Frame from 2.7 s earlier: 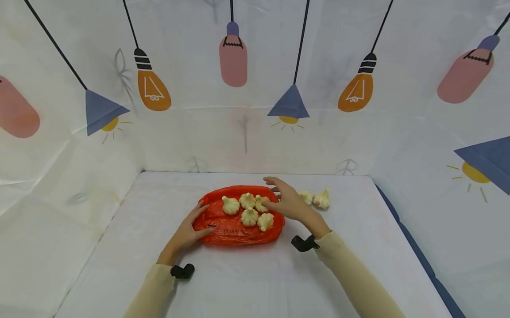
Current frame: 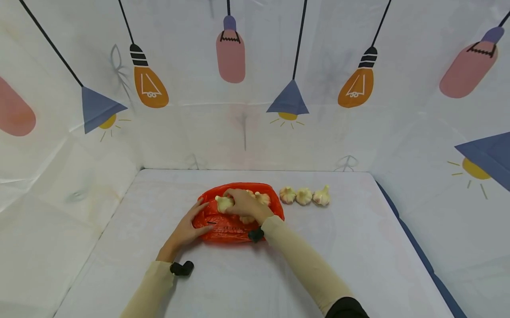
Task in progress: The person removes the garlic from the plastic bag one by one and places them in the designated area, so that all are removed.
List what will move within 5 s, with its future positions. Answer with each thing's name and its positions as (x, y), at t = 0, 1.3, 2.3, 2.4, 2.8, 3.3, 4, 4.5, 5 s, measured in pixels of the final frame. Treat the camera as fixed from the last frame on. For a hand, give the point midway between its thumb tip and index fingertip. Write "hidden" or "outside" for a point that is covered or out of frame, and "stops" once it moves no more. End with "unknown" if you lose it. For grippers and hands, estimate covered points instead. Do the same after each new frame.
white garlic bulb: (225, 204) (240, 187) (294, 177) (300, 177) (324, 180) (339, 187) (341, 197) stops
right hand: (223, 206) (240, 188) (297, 178) (304, 179) (329, 181) (345, 189) (347, 198) stops

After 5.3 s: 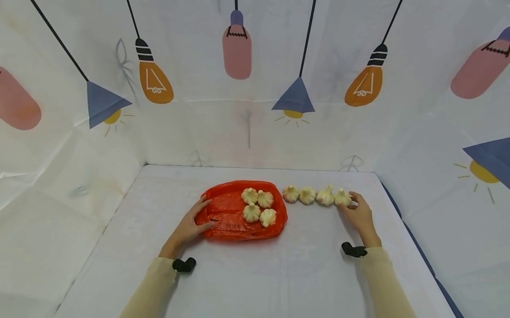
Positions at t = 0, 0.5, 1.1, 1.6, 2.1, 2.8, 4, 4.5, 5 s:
white garlic bulb: (252, 213) (252, 213) (252, 213) (252, 213) (252, 213) (252, 213) (252, 213) (246, 214) (238, 219)
long-stemmed white garlic bulb: (268, 217) (268, 217) (268, 217) (268, 217) (268, 217) (268, 217) (264, 221) (260, 225) (253, 227)
right hand: (348, 199) (350, 199) (336, 194) (317, 192) (300, 195) (276, 196) (252, 206) (244, 211) (234, 218)

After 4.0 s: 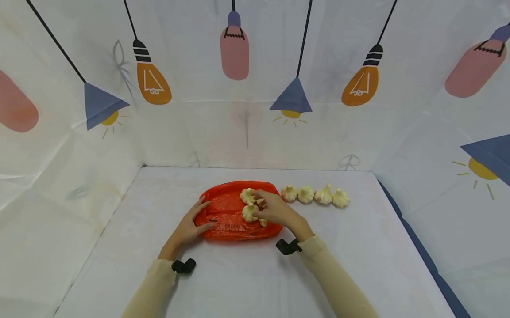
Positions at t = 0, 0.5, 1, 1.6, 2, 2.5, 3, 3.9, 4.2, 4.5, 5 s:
white garlic bulb: (249, 213) (245, 214) (237, 219) (236, 219) (238, 212) (244, 197) (260, 191) (292, 196) (293, 203) (292, 210) (291, 209)
long-stemmed white garlic bulb: (263, 221) (259, 224) (252, 226) (254, 221) stops
right hand: (251, 205) (243, 211) (234, 218) (232, 218) (235, 212) (241, 199) (258, 191) (293, 195) (292, 203) (291, 209) (292, 207)

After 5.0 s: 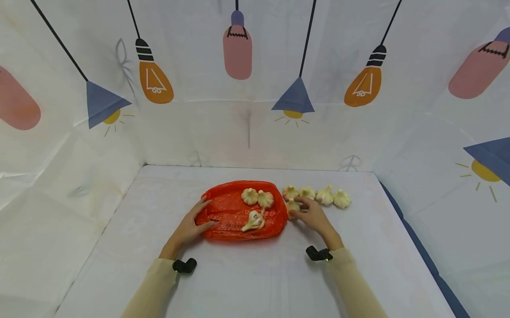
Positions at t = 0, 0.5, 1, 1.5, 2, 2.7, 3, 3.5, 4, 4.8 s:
long-stemmed white garlic bulb: (256, 221) (256, 221) (256, 221) (256, 221) (256, 221) (253, 221) (247, 219) (245, 215) (247, 215) (265, 189)
right hand: (293, 208) (295, 209) (294, 195) (266, 198) (249, 211) (247, 220) (243, 218) (244, 218) (245, 218) (267, 190)

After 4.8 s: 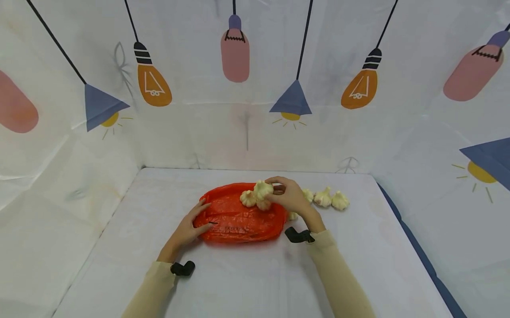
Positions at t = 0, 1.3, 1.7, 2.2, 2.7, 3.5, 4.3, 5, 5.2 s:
long-stemmed white garlic bulb: (263, 191) (306, 196) (307, 200) (307, 207) (308, 211) stops
right hand: (265, 191) (309, 200) (311, 203) (311, 210) (311, 214) (310, 213) (309, 207) (283, 200) (277, 201)

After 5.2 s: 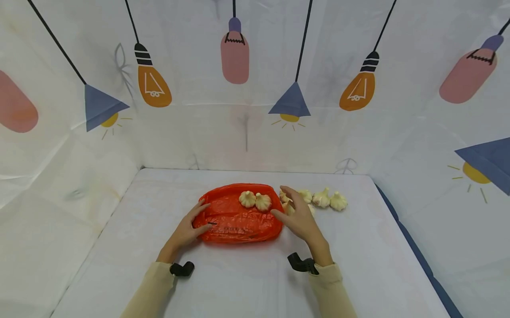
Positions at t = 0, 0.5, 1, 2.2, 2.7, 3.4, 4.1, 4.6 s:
white garlic bulb: (247, 199) (247, 199) (247, 199) (247, 199) (247, 199) (237, 202) (229, 203) (229, 203)
right hand: (276, 201) (268, 199) (260, 195) (246, 190) (243, 194) (237, 200) (229, 201) (228, 203)

